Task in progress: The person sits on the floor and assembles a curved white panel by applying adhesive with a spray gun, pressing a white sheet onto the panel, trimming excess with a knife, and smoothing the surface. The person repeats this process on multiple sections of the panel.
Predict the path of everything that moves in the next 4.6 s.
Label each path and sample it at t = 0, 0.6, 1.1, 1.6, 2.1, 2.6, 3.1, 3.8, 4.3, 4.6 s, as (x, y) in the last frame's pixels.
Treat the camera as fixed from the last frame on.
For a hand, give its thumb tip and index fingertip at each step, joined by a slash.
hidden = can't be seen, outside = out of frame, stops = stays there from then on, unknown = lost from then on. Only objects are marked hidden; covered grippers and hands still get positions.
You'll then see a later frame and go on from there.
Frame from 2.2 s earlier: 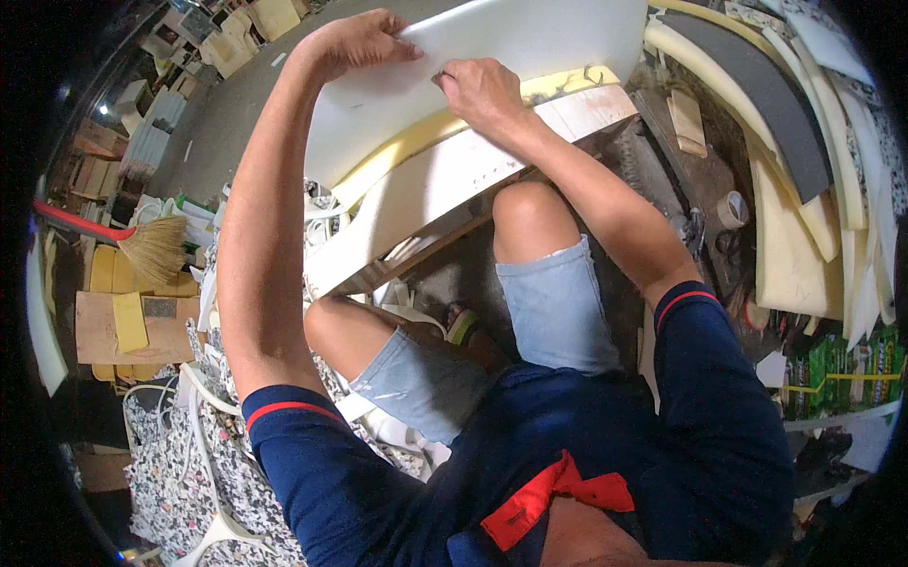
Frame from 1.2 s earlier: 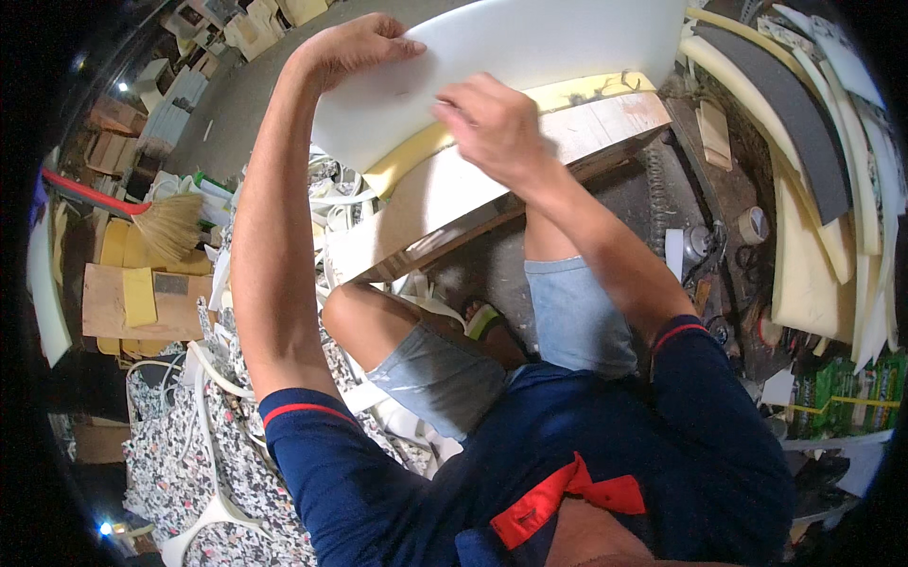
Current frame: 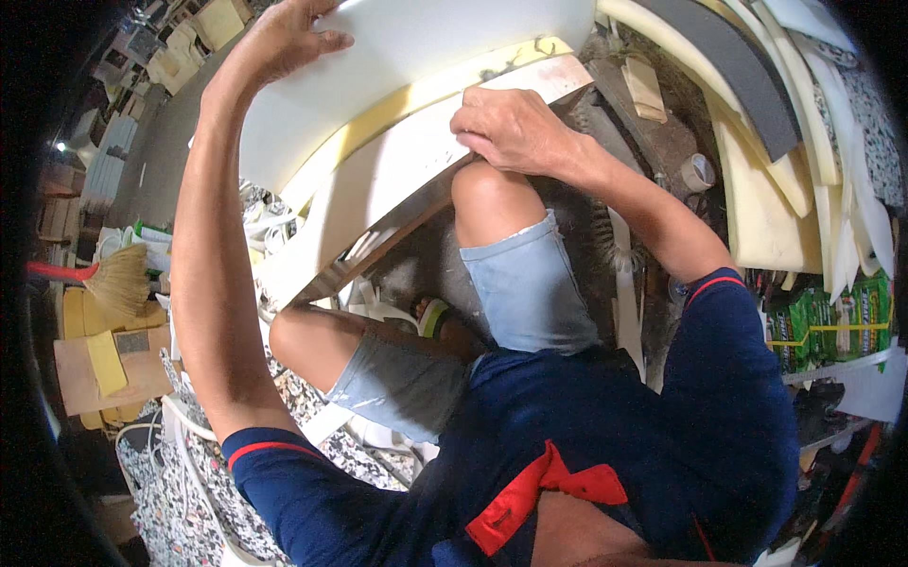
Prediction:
large white foam sheet: (411, 50) (422, 56) (454, 112) (464, 129) (480, 117) (490, 122) (479, 121) (458, 137) (396, 163) (390, 165)
left hand: (338, 39)/(330, 16) (365, 55)/(358, 43) (386, 143)/(416, 116) (421, 197)/(433, 159) (428, 216)/(438, 176) (423, 219)/(435, 179) (429, 219)/(435, 181) (450, 209)/(450, 166) (306, 219)/(301, 242) (314, 223)/(343, 239)
right hand: (467, 134)/(464, 126) outside (555, 76)/(509, 60) (547, 133)/(524, 108) (558, 145)/(535, 114) (598, 117)/(582, 87) (517, 147)/(521, 82) (518, 73)/(532, 39) (388, 118)/(375, 85) (328, 178)/(310, 140)

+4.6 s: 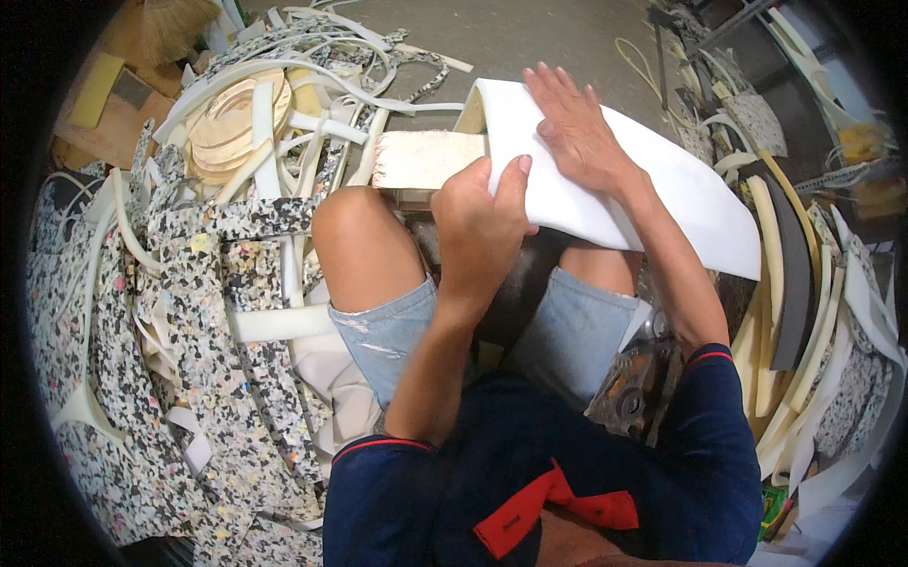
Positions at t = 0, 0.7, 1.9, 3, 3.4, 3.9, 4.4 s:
large white foam sheet: (610, 177) (603, 179) (618, 192) (625, 190) (647, 195) (632, 201) (598, 184)
left hand: (520, 155)/(521, 191) (488, 195)/(498, 219) (471, 210)/(462, 208) (532, 230)/(560, 202) (509, 231)/(530, 202) (522, 232)/(545, 199) (591, 149)/(559, 79)
right hand: (533, 123)/(532, 74) (479, 166)/(494, 91) (496, 294)/(511, 213) (577, 241)/(577, 210) (531, 189)/(570, 118) (676, 180)/(707, 166) (702, 183)/(721, 172)

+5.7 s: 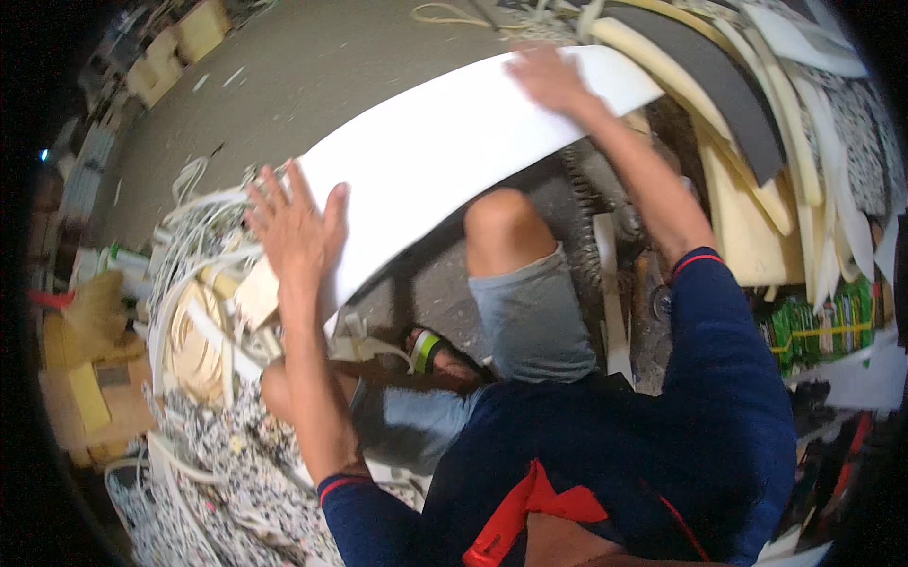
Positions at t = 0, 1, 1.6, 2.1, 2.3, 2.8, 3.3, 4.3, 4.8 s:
large white foam sheet: (440, 149) (417, 144) (424, 147) (430, 135) (441, 126) (450, 121) (494, 153) (494, 153) (507, 145)
long-bladed knife: hidden hidden hidden (650, 313) (629, 348) (620, 355) (628, 321) (644, 193) hidden
curved wooden panel frame: (258, 295) (365, 267) (348, 275) (518, 203) stops
left hand: (334, 187)/(283, 165) (382, 178)/(387, 169) (377, 192)/(387, 201) (336, 200)/(334, 186) (332, 200)/(334, 192) (328, 202)/(334, 197) (464, 224)/(484, 234) (578, 213)/(579, 222) (585, 166)/(587, 174)
right hand: (503, 69)/(517, 43) (457, 54)/(480, 46) (497, 91)/(492, 80) (656, 253)/(661, 255) (618, 383)/(625, 387) (613, 400)/(611, 407) (611, 432)/(620, 430) (682, 205)/(683, 185) (649, 140)/(654, 107)

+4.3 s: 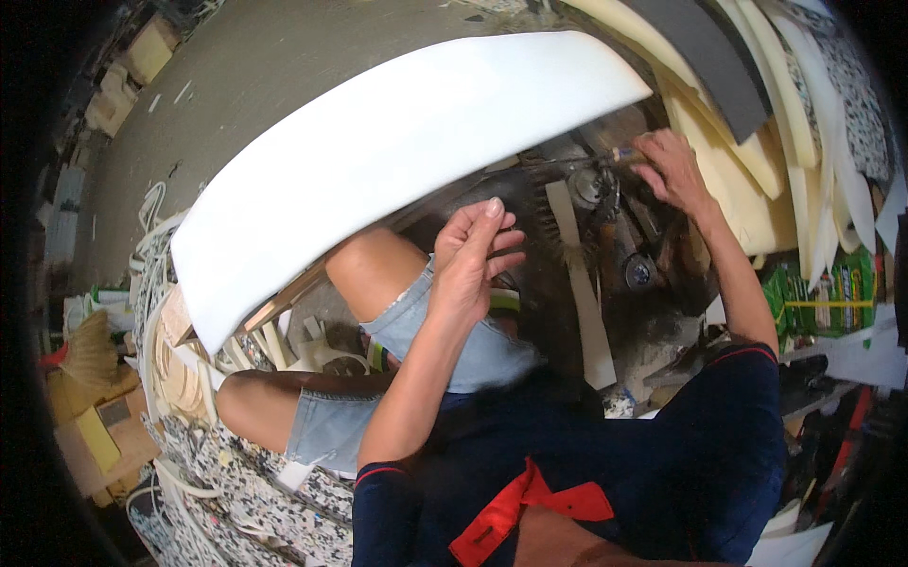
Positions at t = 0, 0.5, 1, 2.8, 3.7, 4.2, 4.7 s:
large white foam sheet: (390, 149) (408, 131) (418, 141) (433, 138) (427, 145) (417, 147) (416, 147)
long-bladed knife: (589, 160) hidden hidden (496, 106) (543, 85) (569, 75) (579, 76)
left hand: (490, 201)/(499, 209) (497, 141)/(508, 149) (501, 151)/(509, 153) (497, 156)/(502, 157) (552, 142)/(549, 138) (557, 140)/(551, 136) (555, 150)/(549, 143)
right hand: (643, 169)/(642, 145) (600, 96)/(598, 57) (589, 103)/(594, 60) (609, 84)/(598, 58) (636, 92)/(632, 63) (622, 100)/(625, 75) (632, 105)/(641, 87)

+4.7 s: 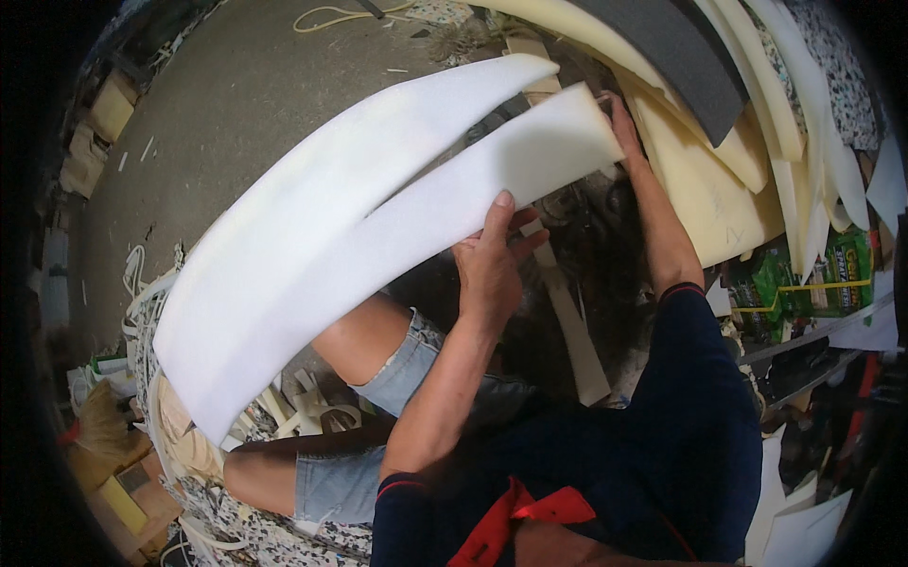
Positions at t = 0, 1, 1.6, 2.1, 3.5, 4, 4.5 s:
large white foam sheet: (362, 213) (297, 248) (291, 257) stops
long-bladed knife: (533, 93) (573, 99) (576, 52) (574, 67) (447, 133) (453, 133) (457, 129)
left hand: (507, 197)/(502, 183) (435, 223)/(448, 215) stops
right hand: (595, 109)/(603, 87) (699, 113)/(693, 77) (701, 39)/(677, 7) (680, 34)/(657, 8) (518, 114)/(495, 82) stops

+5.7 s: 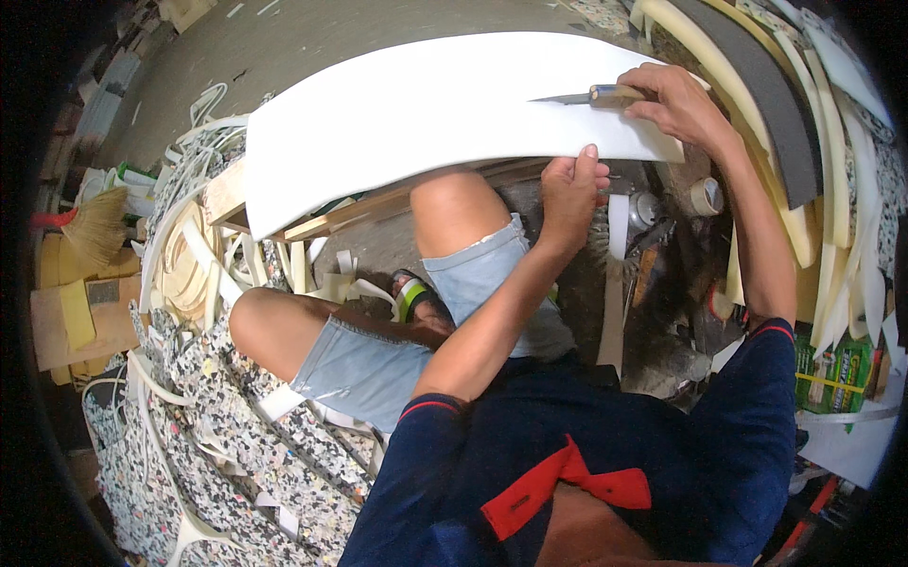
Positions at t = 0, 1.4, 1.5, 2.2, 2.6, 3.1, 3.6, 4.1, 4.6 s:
large white foam sheet: (454, 106) (439, 87) stops
long-bladed knife: (585, 98) (314, 168) (265, 180) (624, 235) hidden hidden hidden hidden hidden
white foam offcut strip: hidden (431, 164) (432, 170) (328, 215) (307, 226) (121, 232) (182, 244) (200, 245) (204, 243)
left hand: (591, 146)/(597, 162) (613, 164)/(617, 171) (613, 171)/(619, 176) (237, 293)/(230, 262) (225, 306)/(218, 279) (91, 335)/(90, 311) (176, 264)/(187, 262) (189, 259)/(196, 257) (193, 256)/(200, 256)
right hand: (629, 110)/(623, 80) (401, 143)/(394, 124) (345, 153)/(337, 135) (619, 281)/(630, 272) (596, 316)/(604, 306) (223, 96)/(221, 53) (199, 199)/(199, 193) (224, 196)/(221, 191) (229, 196)/(224, 191)

